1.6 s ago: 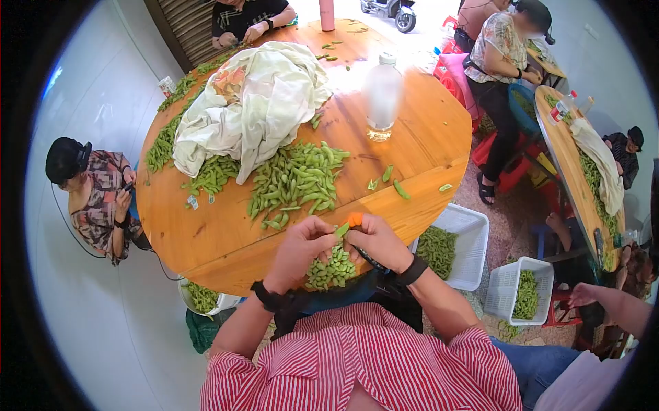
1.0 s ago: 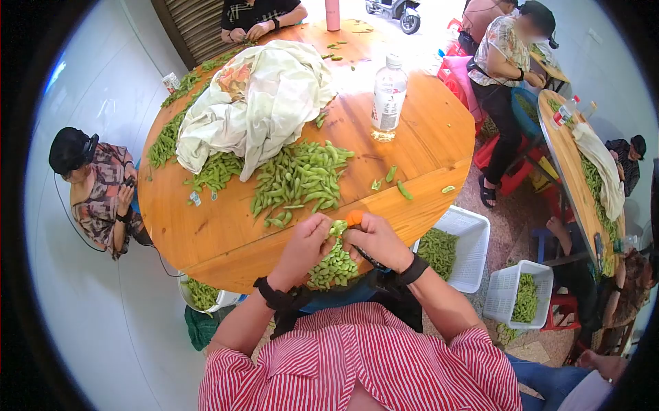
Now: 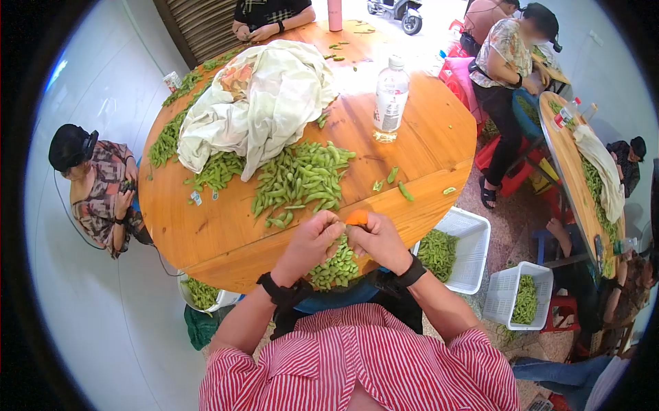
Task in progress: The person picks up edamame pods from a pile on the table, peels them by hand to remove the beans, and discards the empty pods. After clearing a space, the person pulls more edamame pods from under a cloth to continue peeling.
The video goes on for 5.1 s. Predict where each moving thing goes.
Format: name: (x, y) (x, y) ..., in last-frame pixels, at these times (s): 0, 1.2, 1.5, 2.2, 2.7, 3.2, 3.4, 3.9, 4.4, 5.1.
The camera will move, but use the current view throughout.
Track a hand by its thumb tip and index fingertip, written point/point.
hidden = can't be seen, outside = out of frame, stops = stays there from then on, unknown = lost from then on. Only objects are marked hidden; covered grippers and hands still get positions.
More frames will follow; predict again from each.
small black-handled knife: (360, 228) (360, 228) (362, 226) (361, 232) (402, 191) (386, 215) (362, 229) (359, 230) stops
green edamame pod: (343, 234) (344, 227) (344, 228) (342, 233) (390, 189) hidden hidden hidden hidden hidden
green edamame pod: hidden hidden hidden hidden hidden hidden (311, 211) (341, 229) (346, 235) (345, 233)
left hand: (342, 227)/(340, 230) (337, 233)/(339, 230) (338, 232)/(338, 231) (336, 237)/(342, 232) (330, 250)/(331, 244) (311, 210)/(308, 204) (310, 213)/(308, 208) (337, 235)/(335, 232) (340, 240)/(336, 236) (340, 240)/(340, 235)
right hand: (346, 231)/(346, 236) (346, 229)/(348, 224) (348, 230)/(349, 224) (347, 233)/(350, 227) (395, 191)/(401, 187) (383, 214)/(379, 207) (359, 230)/(355, 221) (348, 234)/(345, 232) (354, 235)/(352, 227) (354, 236)/(355, 237)

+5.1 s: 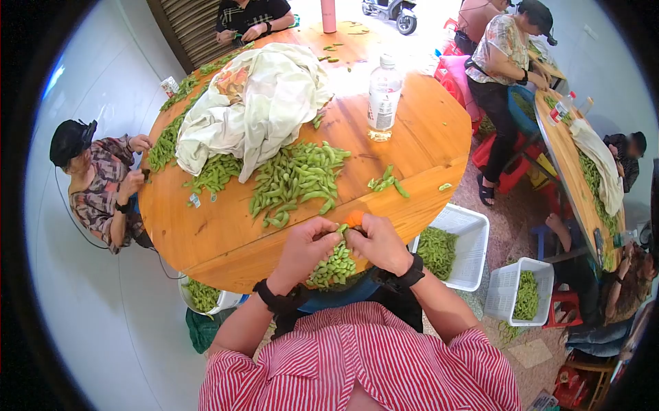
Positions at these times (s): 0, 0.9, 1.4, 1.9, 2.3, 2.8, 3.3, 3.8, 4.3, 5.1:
small black-handled knife: (357, 231) (361, 236) (358, 220) (356, 206) (344, 213) (351, 215) (364, 214) (361, 218) (360, 233) (357, 214)
green edamame pod: (341, 230) (313, 204) (336, 208) (331, 209) (332, 212) (336, 215) (342, 219) (339, 222) (332, 208) (338, 211)
left hand: (336, 237)/(336, 232) (312, 202)/(321, 208) (333, 204)/(339, 207) (329, 211)/(336, 218) (329, 205)/(338, 218) (333, 211)/(335, 221) (341, 225)/(340, 224) (340, 228)/(339, 225) (332, 212)/(338, 213) (334, 216)/(337, 209)
right hand: (350, 233)/(351, 234) (355, 239)/(357, 238) (395, 200)/(400, 198) (338, 209)/(341, 207) (336, 213)/(346, 214) (340, 216)/(343, 210) (349, 217)/(350, 211) (345, 219)/(343, 213) (349, 214)/(346, 206) (340, 217)/(344, 213)

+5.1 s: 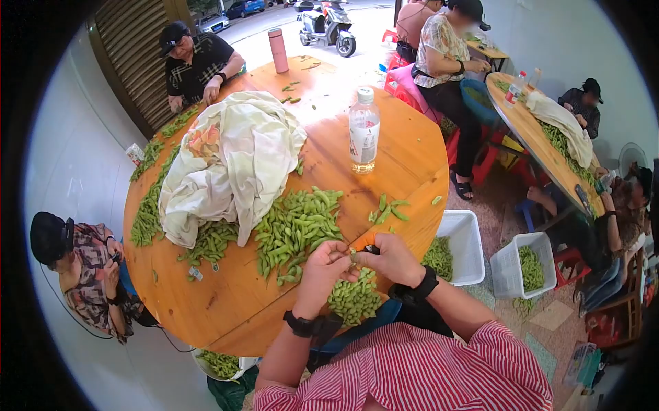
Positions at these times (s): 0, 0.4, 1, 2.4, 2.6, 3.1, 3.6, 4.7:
small black-handled knife: (371, 250) (365, 254) (367, 257) (365, 267) (367, 264) (371, 256) (367, 261) (364, 266)
green edamame pod: (351, 252) (348, 258) (349, 263) (353, 272) (372, 222) hidden hidden hidden
green edamame pod: hidden hidden hidden hidden hidden (327, 249) (350, 264) (350, 272)
left hand: (349, 258)/(350, 250) (352, 265)/(352, 250) (351, 270)/(349, 260) (352, 275)/(349, 271) (331, 258)/(322, 244) (323, 253)/(319, 250) (346, 269)/(346, 263) (352, 280)/(349, 277)
right hand: (357, 257)/(357, 252) (353, 257)/(359, 251) (358, 264)/(362, 255) (364, 270)/(363, 263) (381, 233)/(380, 228) (368, 257)/(367, 251) (360, 269)/(353, 268) (358, 270)/(361, 275)

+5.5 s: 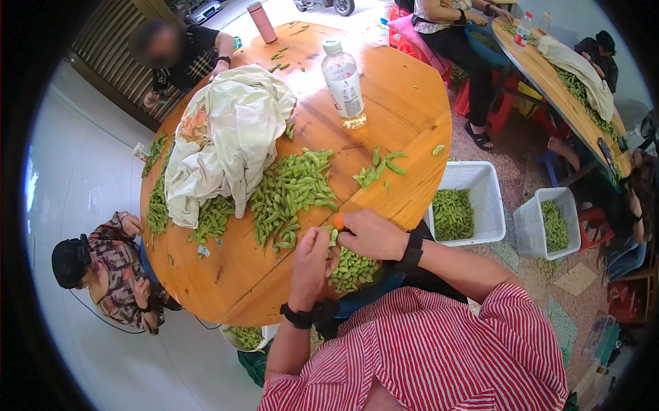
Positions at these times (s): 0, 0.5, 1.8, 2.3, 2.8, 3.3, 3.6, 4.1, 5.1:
small black-handled knife: (345, 231) (346, 230) (364, 209) (356, 214) (354, 224) (349, 223) (348, 227) (350, 228) (345, 230)
left hand: (325, 230)/(332, 238) (333, 233)/(335, 233) (324, 216)/(319, 207) (336, 230)/(335, 224) (338, 235)/(332, 230) (340, 237)/(331, 229) (334, 235)/(331, 232) (332, 237)/(327, 230) (326, 229)/(334, 226)
right hand: (341, 236)/(347, 233) (345, 233)/(350, 231) (364, 209)/(368, 207) (350, 216)/(351, 216) (347, 228)/(345, 220) (347, 227)/(356, 225) (347, 233)/(355, 227) (342, 234)/(345, 231) (340, 233)/(345, 232)

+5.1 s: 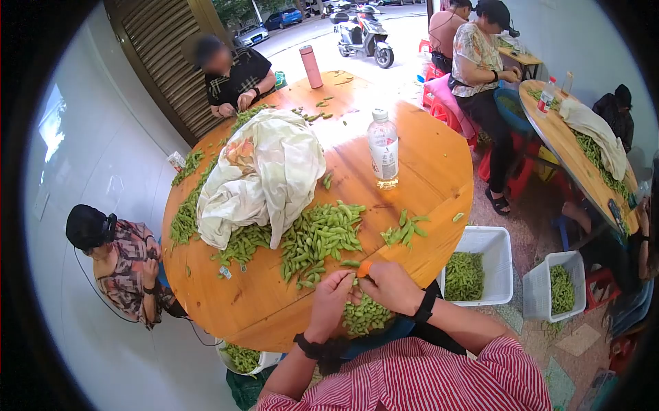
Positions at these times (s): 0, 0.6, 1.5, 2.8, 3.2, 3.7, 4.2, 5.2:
small black-handled knife: (368, 278) (375, 274) (380, 270) (378, 276) (373, 277) (371, 276) (371, 279) hidden
green edamame pod: (350, 263) (350, 263) (358, 271) (363, 282) (361, 281) (358, 281) (358, 280) (392, 238)
left hand: (351, 275)/(358, 274) (353, 288)/(352, 280) (353, 275)/(355, 275) (359, 286)/(358, 284) (363, 285)/(356, 283) (353, 276)/(357, 283) (353, 281)/(354, 277) (350, 298)/(360, 289)
right hand: (363, 281)/(367, 280) (370, 278)/(372, 275) (378, 271)/(376, 268) (372, 283)/(370, 279) (370, 281)/(375, 279) (368, 282)/(372, 278) (371, 281)/(379, 280) (398, 247)/(404, 246)

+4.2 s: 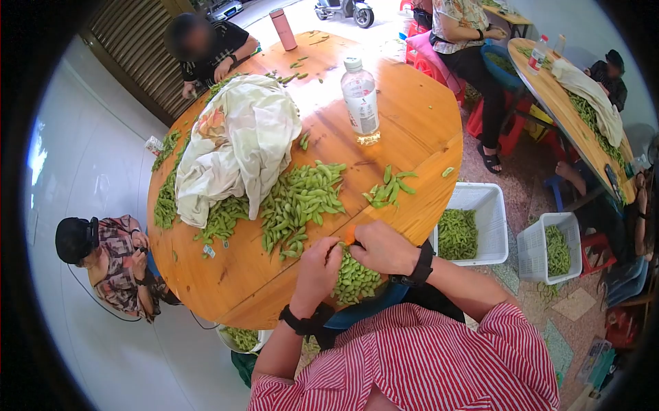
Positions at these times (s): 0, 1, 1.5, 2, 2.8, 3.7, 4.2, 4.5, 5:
small black-handled knife: (356, 244) hidden hidden (358, 245) hidden hidden (352, 245) (357, 240) (364, 232)
green edamame pod: (343, 246) (376, 197) hidden hidden hidden hidden hidden hidden hidden
green edamame pod: hidden hidden (298, 248) (343, 249) (343, 255) (338, 249) (333, 250) (336, 248) hidden
left hand: (337, 247)/(338, 243) (335, 267)/(344, 256) (301, 253)/(296, 246) (337, 254)/(338, 250) (337, 255)/(335, 255) (333, 250)/(334, 249) (326, 244)/(332, 245) (328, 243)/(334, 248) (347, 264)/(342, 260)
right hand: (356, 247)/(364, 245) (383, 207)/(390, 205) (395, 196)/(395, 191) (353, 249)/(363, 249) (355, 256)/(358, 254) (353, 250)/(359, 251) (345, 251)/(353, 245) (346, 252)/(354, 245) (372, 213)/(375, 206)

